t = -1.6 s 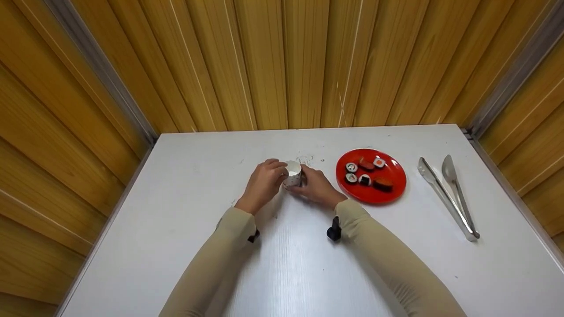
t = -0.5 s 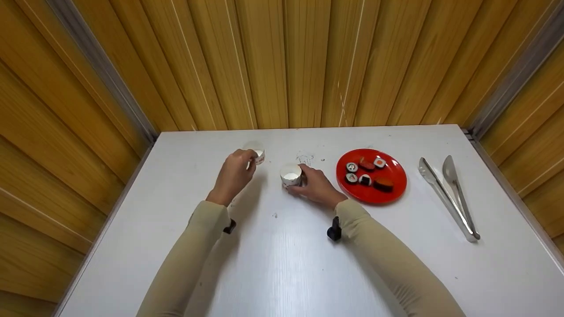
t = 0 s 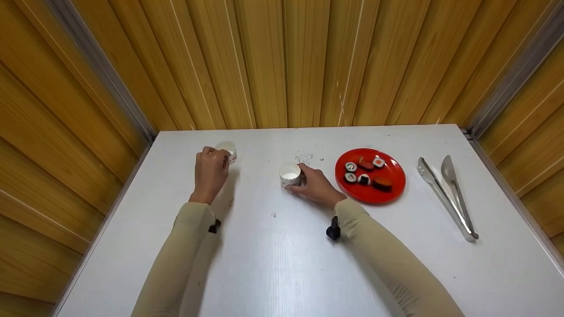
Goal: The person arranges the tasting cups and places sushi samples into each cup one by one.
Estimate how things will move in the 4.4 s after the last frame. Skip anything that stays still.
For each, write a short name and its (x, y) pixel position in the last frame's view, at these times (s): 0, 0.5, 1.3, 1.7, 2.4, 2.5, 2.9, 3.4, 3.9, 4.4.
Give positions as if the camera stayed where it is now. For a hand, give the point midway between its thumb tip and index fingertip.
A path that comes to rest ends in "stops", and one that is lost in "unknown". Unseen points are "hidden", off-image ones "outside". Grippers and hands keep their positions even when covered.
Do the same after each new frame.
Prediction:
patterned paper cup: (227, 152) (213, 160) (205, 168) stops
left hand: (233, 160) (218, 165) (206, 175) (206, 175) (216, 169) (220, 167) (245, 164) (271, 171) (289, 178) (296, 183)

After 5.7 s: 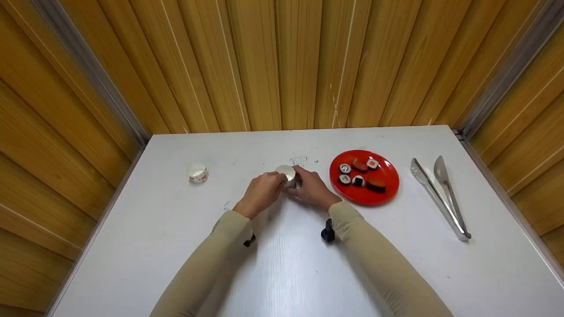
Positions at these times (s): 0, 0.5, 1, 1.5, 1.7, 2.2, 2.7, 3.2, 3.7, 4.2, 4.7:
patterned paper cup: (285, 174) (285, 174) (285, 173) (284, 173) (285, 172) (285, 171) (286, 165) (282, 158) (267, 157) (253, 157) (237, 160)
left hand: (289, 187) (289, 187) (288, 186) (289, 183) (289, 183) (289, 180) (288, 174) (285, 170) (271, 166) (256, 167) (241, 169)

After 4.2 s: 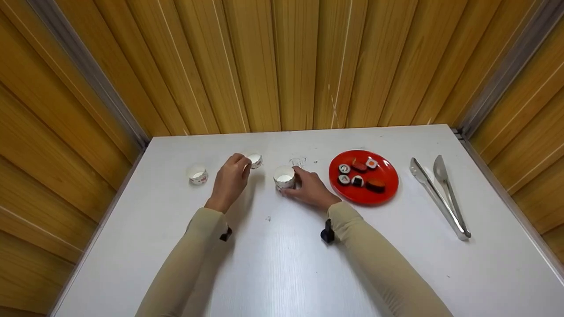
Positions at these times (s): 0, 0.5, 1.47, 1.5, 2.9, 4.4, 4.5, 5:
patterned paper cup: (252, 158) (237, 161) (228, 170) (228, 170) (227, 172) stops
left hand: (255, 168) (241, 170) (231, 178) (231, 178) (234, 179) (254, 173) (255, 173) (267, 177)

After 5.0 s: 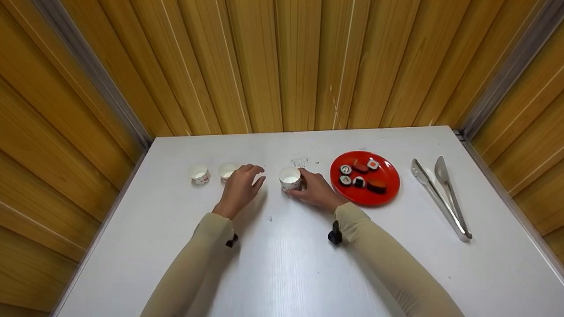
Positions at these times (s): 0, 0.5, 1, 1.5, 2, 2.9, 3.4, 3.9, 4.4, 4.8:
stack of patterned paper cups: (290, 180) (292, 180) (293, 181) (294, 181) (294, 181) (294, 183) (297, 184) (300, 188) stops
patterned paper cup: hidden hidden (292, 177) (293, 177) (293, 177) (278, 163) (272, 163) (272, 165) stops
left hand: (269, 178) (284, 180) (293, 185) (294, 189) (294, 187) (281, 172) (275, 172) (274, 175) stops
right hand: (294, 187) (296, 187) (296, 187) (297, 187) (297, 187) (298, 188) (301, 191) (304, 193) stops

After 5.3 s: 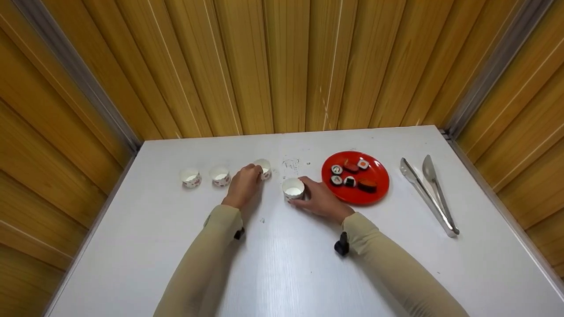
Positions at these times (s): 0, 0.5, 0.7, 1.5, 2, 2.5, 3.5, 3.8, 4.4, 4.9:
patterned paper cup: hidden hidden hidden (294, 189) (295, 189) (295, 189) (293, 187) (289, 182) (262, 182) (240, 186)
left hand: (264, 178) (273, 173) (281, 177) (298, 197) (299, 201) (298, 203) (298, 200) (294, 195) (266, 193) (244, 197)

